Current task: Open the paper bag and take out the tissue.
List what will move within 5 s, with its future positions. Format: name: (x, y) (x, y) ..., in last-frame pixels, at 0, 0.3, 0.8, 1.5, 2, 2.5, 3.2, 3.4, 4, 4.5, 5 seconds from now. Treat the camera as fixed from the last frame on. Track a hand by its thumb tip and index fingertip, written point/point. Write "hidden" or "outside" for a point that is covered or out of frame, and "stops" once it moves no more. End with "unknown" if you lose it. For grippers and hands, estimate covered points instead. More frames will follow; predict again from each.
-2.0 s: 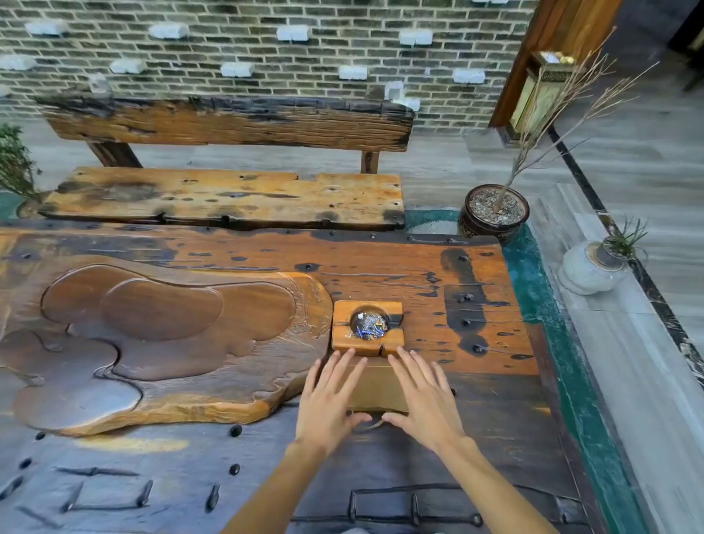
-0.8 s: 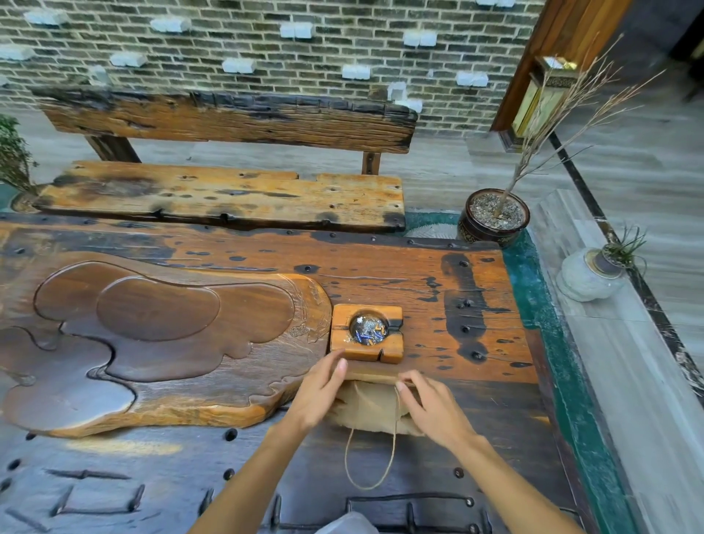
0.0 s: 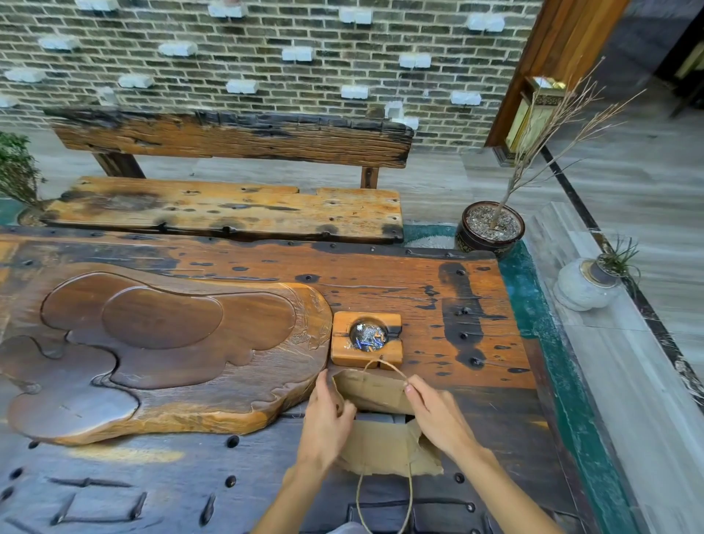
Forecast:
brown paper bag with handles: (383, 424) (381, 426) (375, 430) (391, 427) (397, 426) (394, 422) (397, 419) (400, 424) (396, 419) (398, 427) (402, 442)
white tissue: (376, 417) (376, 417) (376, 417) (376, 417) (376, 417) (376, 417) (372, 414) (369, 413) (369, 425) (374, 490) (404, 444)
left hand: (346, 402)/(323, 369) (326, 404)/(320, 378) (323, 396)/(323, 375) (317, 402)/(323, 377) (334, 415)/(340, 405) (324, 412)/(339, 386) (371, 438)/(351, 378) (367, 429)/(351, 377) (360, 398)/(351, 375) (369, 390)/(374, 365) (407, 379)/(412, 355)
right hand: (409, 386)/(408, 399) (407, 393)/(405, 390) (393, 453)/(372, 448) (413, 462)/(402, 420) (424, 443)/(404, 422) (423, 466)/(393, 399) (404, 424)/(405, 418) (400, 419)/(403, 412) (401, 418)/(407, 419) (420, 383)/(417, 390) (430, 311)/(420, 317)

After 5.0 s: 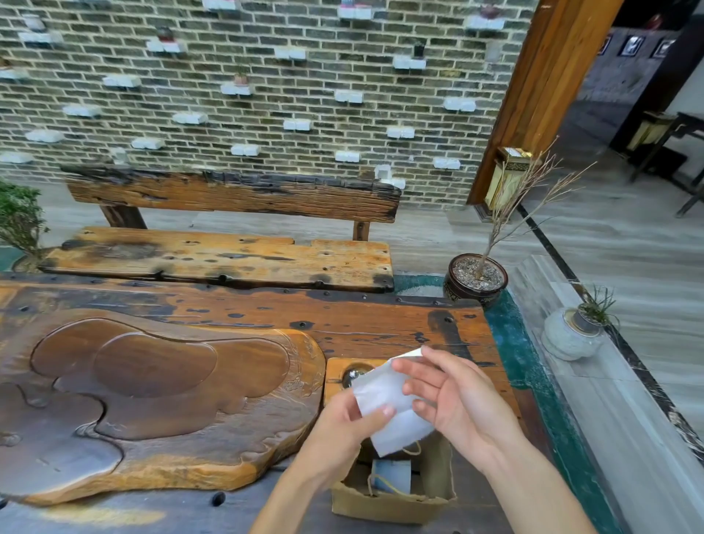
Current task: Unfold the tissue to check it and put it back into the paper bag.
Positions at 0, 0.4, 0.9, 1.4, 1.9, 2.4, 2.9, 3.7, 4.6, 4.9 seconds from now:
white tissue: (393, 403) (379, 397) (382, 401) (384, 403) (388, 387) (391, 394) (389, 395) (397, 370) (402, 354) (386, 369)
left hand: (399, 412)/(403, 390) (367, 381)/(375, 377) (370, 382)/(376, 366) (363, 371)/(365, 379) (353, 371)/(372, 367) (348, 358)/(359, 337) (355, 361)/(364, 355) (373, 330)/(381, 354) (388, 294)/(394, 317) (424, 316)/(413, 337)
right hand: (417, 347)/(409, 353) (419, 364)/(422, 363) (397, 376)/(393, 365) (415, 379)/(411, 373) (428, 381)/(419, 377) (431, 369)/(432, 353) (436, 361)/(429, 343) (418, 331)/(402, 343) (447, 298)/(420, 318) (403, 351)/(398, 371)

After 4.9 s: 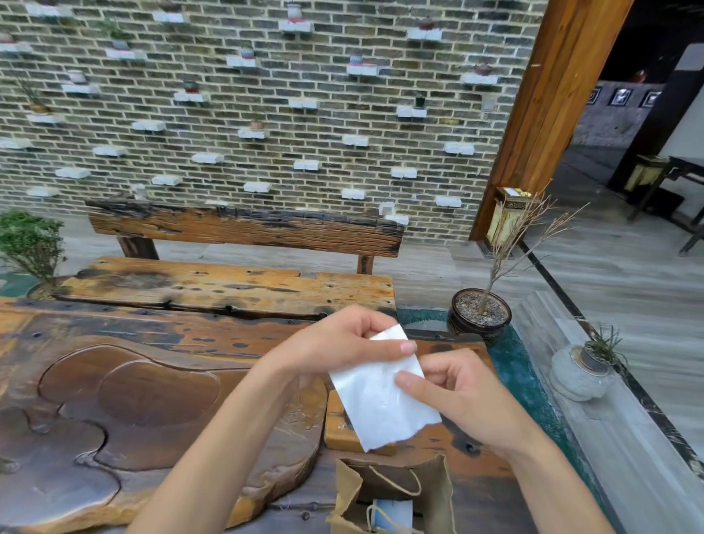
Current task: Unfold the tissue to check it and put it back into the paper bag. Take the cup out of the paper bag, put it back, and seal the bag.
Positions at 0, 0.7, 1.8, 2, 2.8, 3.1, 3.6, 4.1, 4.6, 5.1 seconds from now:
brown paper bag with handles: (393, 503) (393, 503) (393, 503) (393, 503) (393, 503) (393, 503) (391, 503) (385, 494) (384, 489) (379, 491)
white tissue: (383, 391) (401, 355) (416, 380) (417, 381) (417, 401) (458, 442) (454, 499) (412, 513) (370, 508) (356, 519)
left hand: (417, 341)/(407, 361) (397, 341)/(401, 329) (372, 357)/(394, 360) (370, 358)/(393, 358) (378, 385)/(397, 388) (357, 446)/(363, 456) (370, 497)/(350, 481) (326, 501)/(349, 458) (327, 506)/(343, 453) (314, 508)/(336, 457)
right hand: (399, 374)/(394, 394) (421, 349)/(406, 338) (456, 365)/(450, 368) (458, 363)/(450, 363) (430, 387)/(403, 390) (466, 428)/(448, 431) (455, 480)/(446, 495) (413, 501)/(413, 508) (371, 496)/(373, 501) (362, 510)/(354, 518)

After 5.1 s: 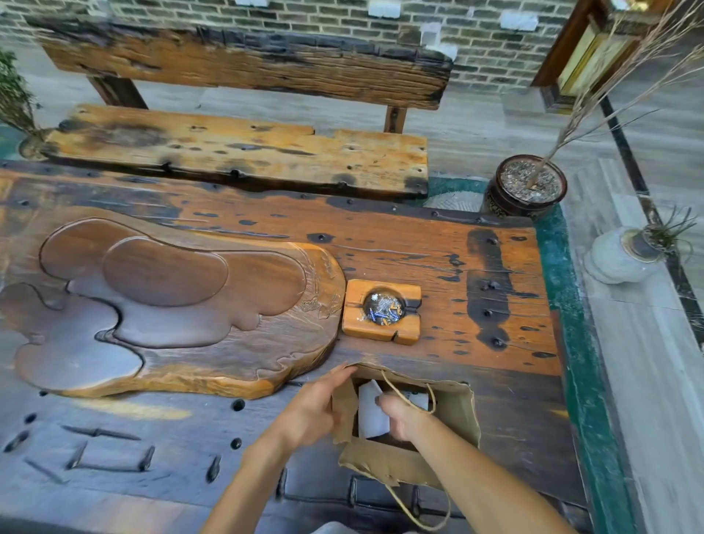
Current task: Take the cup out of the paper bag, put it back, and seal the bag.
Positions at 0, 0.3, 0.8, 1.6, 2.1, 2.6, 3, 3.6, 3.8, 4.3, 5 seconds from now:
brown paper bag with handles: (404, 426) (408, 426) (409, 426) (414, 425) (411, 426) (418, 429) (420, 429) (416, 432) (417, 433) (420, 427) (428, 425)
blue and white paper cup: (417, 401) (417, 401) (417, 401) (410, 407) (410, 410) (413, 418) (415, 417) (417, 416) (418, 416) (422, 427) (427, 425)
left hand: (329, 415)/(354, 365) (341, 414)/(355, 362) (345, 416)/(354, 364) (356, 419)/(362, 365) (356, 413)/(355, 360) (355, 415)/(360, 363) (351, 419)/(357, 365) (350, 418)/(358, 369) (351, 421)/(360, 370) (366, 411)/(368, 373) (337, 357)/(347, 376)
right hand: (379, 401)/(371, 405) (374, 401)/(366, 411) (368, 404)/(360, 415) (408, 406)/(424, 423) (411, 394)/(424, 411) (424, 430)/(430, 413) (434, 418)/(432, 409) (435, 404)/(431, 405) (424, 412)/(432, 402) (407, 412)/(424, 417) (540, 378)/(514, 388)

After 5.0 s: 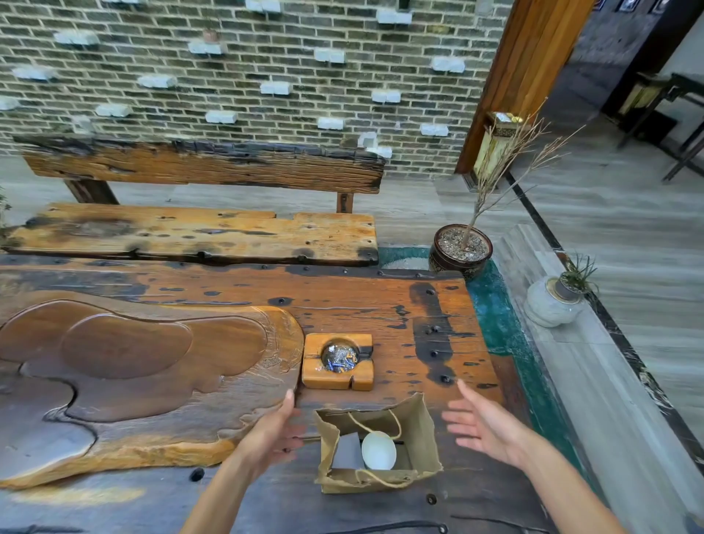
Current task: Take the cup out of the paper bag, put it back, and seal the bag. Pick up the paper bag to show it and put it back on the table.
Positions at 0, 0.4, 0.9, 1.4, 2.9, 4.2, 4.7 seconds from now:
brown paper bag with handles: (377, 447) (374, 457) (368, 471) (366, 464) (360, 466) (368, 257) (403, 82)
left hand: (292, 392)/(304, 414) (316, 399)/(336, 430) (331, 474)/(327, 451) (336, 464)/(337, 451) (319, 469)/(322, 465) (294, 197)/(299, 212) outside/(276, 14)
right hand: (456, 382)/(448, 404) (425, 396)/(414, 418) (408, 477)/(407, 451) (393, 456)/(390, 440) (409, 471)/(403, 461) (443, 218)/(449, 200) (522, 5)/outside

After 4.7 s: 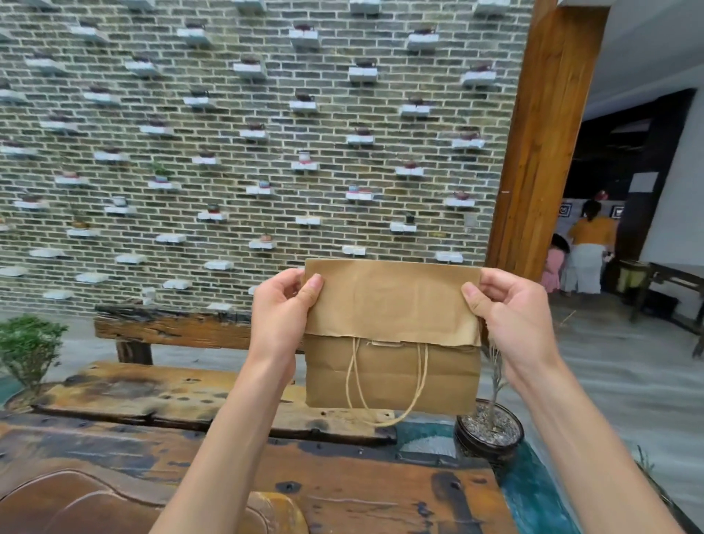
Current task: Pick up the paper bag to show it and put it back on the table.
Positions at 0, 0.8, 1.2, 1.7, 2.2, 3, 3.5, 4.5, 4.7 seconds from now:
brown paper bag with handles: (393, 337) (8, 517) outside hidden hidden outside outside outside outside
left hand: (318, 274)/(324, 292) outside unknown
right hand: (462, 287)/(462, 271) (158, 350)/(135, 346) outside unknown

